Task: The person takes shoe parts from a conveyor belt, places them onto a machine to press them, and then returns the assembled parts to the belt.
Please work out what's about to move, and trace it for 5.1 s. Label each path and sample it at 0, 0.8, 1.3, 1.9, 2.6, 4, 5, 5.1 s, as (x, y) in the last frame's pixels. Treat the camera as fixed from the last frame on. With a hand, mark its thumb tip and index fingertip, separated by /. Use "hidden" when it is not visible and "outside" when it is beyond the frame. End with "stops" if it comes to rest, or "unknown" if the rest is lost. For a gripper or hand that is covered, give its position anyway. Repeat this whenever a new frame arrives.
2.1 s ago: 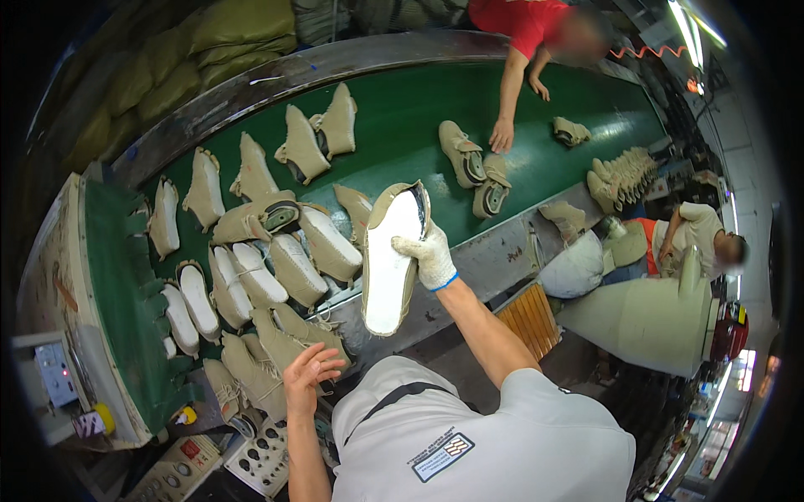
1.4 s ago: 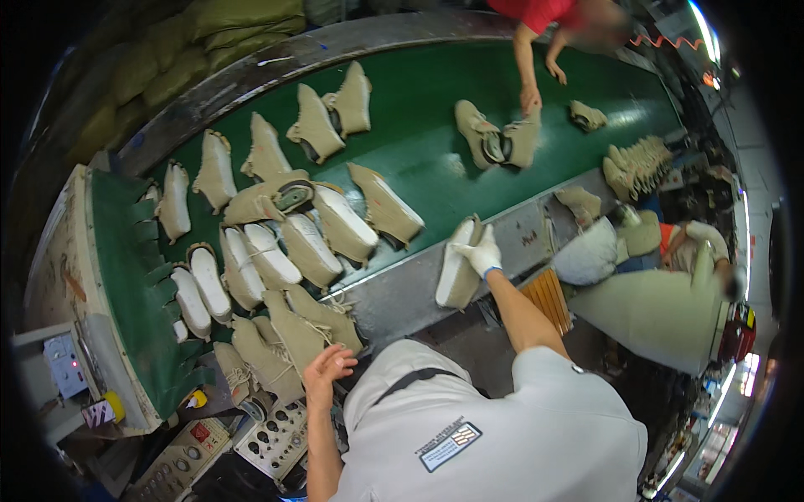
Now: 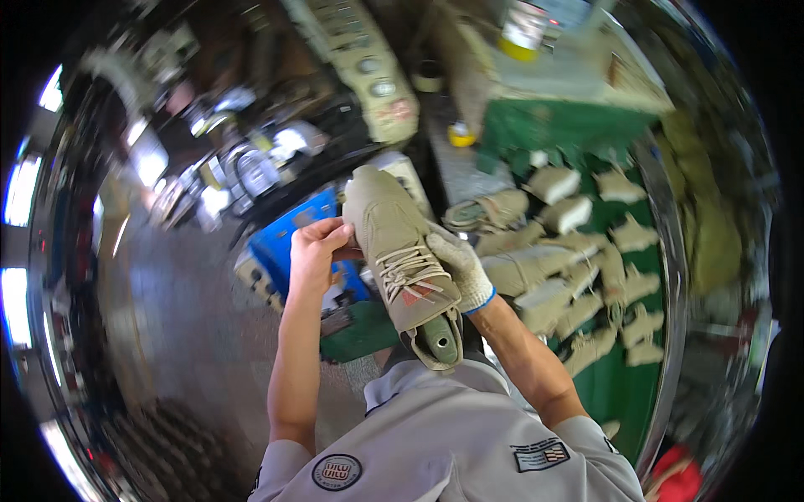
beige laced shoe on green last: (402, 264) (239, 210) (248, 215) (241, 213) (312, 244) (276, 250) hidden hidden
beige laced shoe on green last: (604, 345) (604, 345) (604, 345) (604, 345) (604, 345) (446, 262) (262, 231) (264, 231)
left hand: (348, 225)/(356, 222) (251, 225)/(262, 221) (259, 227)/(272, 219) (252, 229)/(273, 225) (255, 234)/(233, 220) (271, 288)/(258, 259) (243, 229)/(245, 224) (247, 234)/(263, 227)
right hand: (434, 238)/(413, 225) (284, 191)/(283, 192) (287, 191)/(285, 200) (294, 191)/(292, 203) (589, 331)/(588, 331) (472, 268)/(439, 261) (282, 205)/(279, 203) (284, 205)/(281, 205)

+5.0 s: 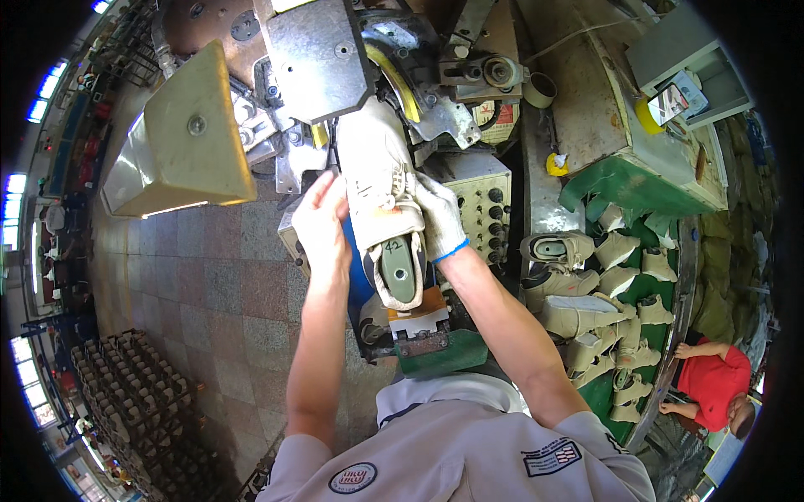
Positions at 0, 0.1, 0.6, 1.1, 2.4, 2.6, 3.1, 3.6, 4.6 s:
beige shoe with white insole: hidden hidden hidden hidden (604, 391) (589, 410) (577, 424) (618, 403) (665, 378)
beige laced shoe on green last: (381, 203) (380, 202) (382, 205) (378, 216) (378, 216) (327, 188) (540, 285) (637, 340) (672, 355)
left hand: (338, 183)/(336, 174) (342, 191)/(359, 188) (349, 197)/(382, 196) (394, 326)/(372, 303) (368, 246)/(307, 221) (340, 195)/(297, 178) (467, 242)/(447, 213) (637, 340)/(629, 323) (671, 364)/(672, 356)
right hand: (410, 177)/(397, 170) (410, 177)/(397, 173) (411, 178)/(399, 178) (530, 265)/(520, 248) (619, 386)/(616, 369) (603, 412)/(600, 399) (593, 428)/(593, 418) (627, 405)/(628, 391) (670, 376)/(669, 381)

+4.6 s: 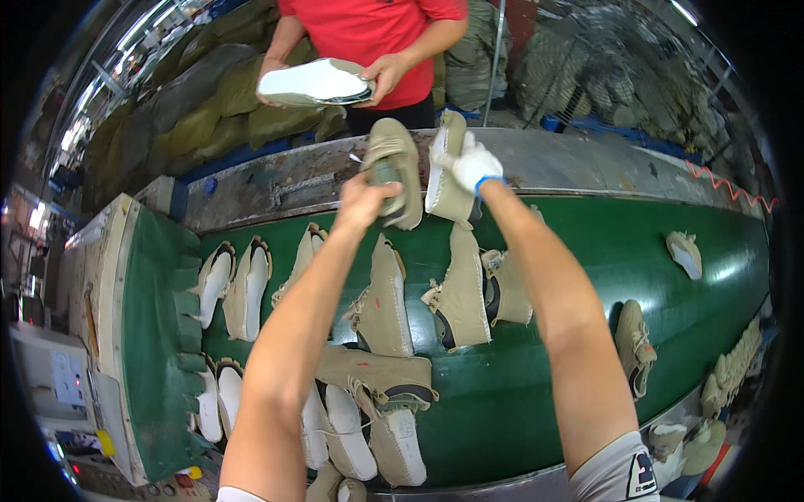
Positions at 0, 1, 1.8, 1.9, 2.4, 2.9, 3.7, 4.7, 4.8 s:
beige laced shoe on green last: (393, 172) (400, 151) stops
beige laced shoe on last: hidden outside (310, 470) (301, 423) (390, 187) (374, 182) stops
beige shoe with white insole: hidden outside (465, 493) (506, 420) (515, 164) (493, 161) stops
beige laced shoe on last: (281, 493) (281, 493) hidden hidden hidden hidden (280, 495) (321, 492) (326, 490)
beige shoe with white insole: hidden (280, 498) hidden hidden hidden hidden outside outside outside
left hand: (396, 192)/(388, 182) outside (289, 478)/(304, 465) (277, 418)/(300, 408) (371, 176)/(372, 183) (354, 220)/(350, 222) outside (334, 501)/(300, 484) outside/(306, 494)
right hand: (439, 161)/(459, 145) outside/(382, 494) outside/(473, 466) (508, 432)/(516, 392) (511, 182)/(528, 157) (478, 265)/(494, 231) outside (453, 501)/(471, 484) (469, 500)/(502, 479)

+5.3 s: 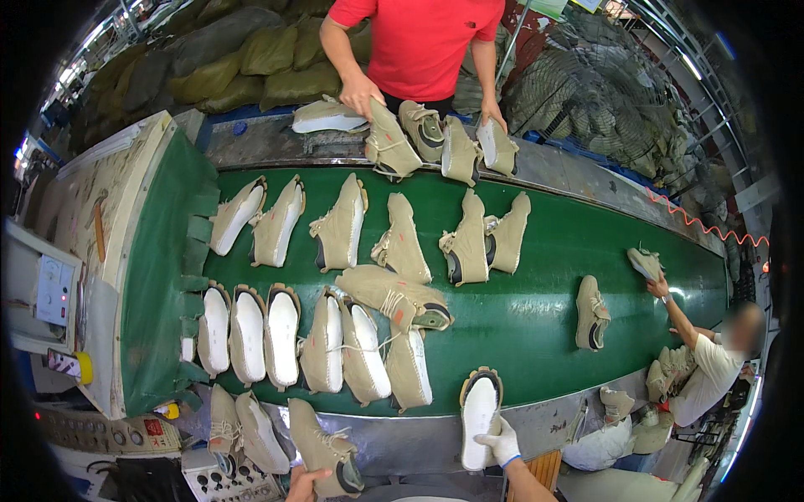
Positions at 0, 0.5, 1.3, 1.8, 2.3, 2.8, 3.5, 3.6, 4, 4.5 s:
beige laced shoe on last: (324, 448) (313, 221) (359, 129) stops
beige shoe with white insole: (480, 418) (497, 217) (474, 139) (453, 138) stops
beige laced shoe on green last: (225, 427) hidden hidden (212, 436) (220, 436) (228, 290) (260, 144) stops
beige laced shoe on last: (260, 432) (260, 432) (260, 432) (260, 432) (250, 444) (362, 263) (384, 129) (386, 135) stops
beige laced shoe on green last: (507, 233) (507, 233) (507, 233) (507, 233) (507, 233) (507, 233) (507, 233) (507, 233) (503, 243) (506, 323)
left hand: (325, 470)/(324, 461) (312, 231)/(318, 228) (353, 157)/(343, 158) (209, 436)/(185, 428) (231, 464)/(211, 450) (220, 313)/(217, 296) (266, 158)/(237, 151) (254, 176)/(236, 170) (290, 426)/(292, 427) (352, 470)/(347, 461)
right hand: (476, 437)/(486, 419) (502, 232)/(510, 216) (481, 160)/(501, 146) (324, 462)/(333, 455) (257, 463)/(273, 448) (367, 309)/(381, 270) (388, 145)/(416, 131) (393, 165)/(423, 149) (502, 255)/(522, 257) (510, 345)/(498, 330)

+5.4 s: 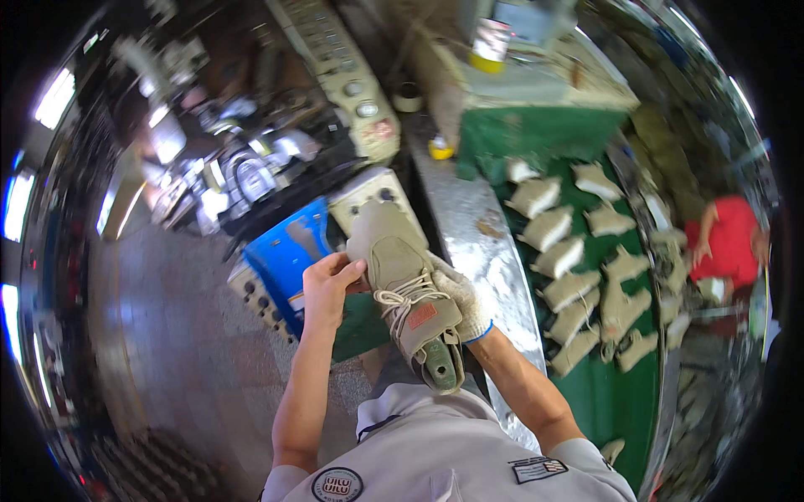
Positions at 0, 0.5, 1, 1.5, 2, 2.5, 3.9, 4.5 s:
beige laced shoe on green last: (406, 291) (286, 235) (270, 212) (273, 213) (269, 211) (276, 222) (236, 218) hidden
beige laced shoe on green last: (613, 314) (613, 314) (613, 314) (613, 314) (613, 314) (613, 314) (621, 327) (567, 226)
left hand: (360, 262)/(362, 256) (256, 232)/(246, 222) (256, 229)/(280, 222) (261, 229)/(284, 228) (271, 229)/(280, 222) (271, 223)/(253, 215) (239, 231)/(219, 213) (564, 235)/(526, 172)
right hand: (438, 275)/(419, 255) (303, 201)/(300, 199) (288, 187)/(281, 195) (290, 190)/(285, 200) (288, 187)/(284, 205) (502, 298)/(496, 302) (613, 342)/(622, 342) (568, 275)/(561, 233)

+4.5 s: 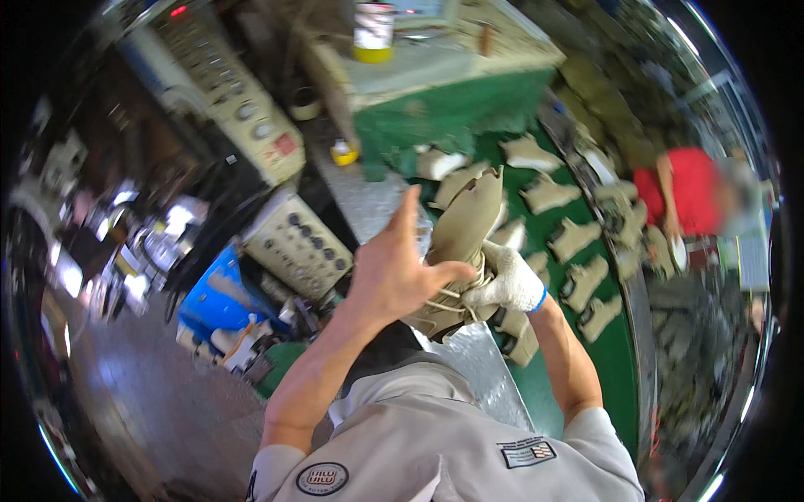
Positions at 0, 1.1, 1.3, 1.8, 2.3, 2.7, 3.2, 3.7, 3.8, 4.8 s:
beige laced shoe on green last: hidden (216, 352) (216, 352) (216, 352) (216, 352) (216, 352) (240, 352) (162, 414) (183, 412) (552, 369)
beige laced shoe on green last: (455, 255) (180, 297) (174, 294) (176, 292) (180, 287) (180, 296) (180, 296) (180, 296) (180, 296) hidden
left hand: (452, 267)/(401, 199) (161, 287)/(156, 281) (162, 291)/(158, 285) (191, 298)/(200, 286) (194, 295)/(205, 283) (236, 359)/(234, 357) (268, 341)/(252, 343) (248, 403)/(204, 394) (241, 395)/(206, 380) (484, 307)/(475, 311)
right hand: (468, 302)/(460, 249) (200, 274)/(190, 262) (188, 265)/(189, 254) (194, 262)/(196, 260) (196, 257)/(200, 264) (287, 239)/(281, 234) (331, 280)/(338, 265) (217, 376)/(205, 343) (233, 348)/(218, 321) (545, 333)/(540, 339)

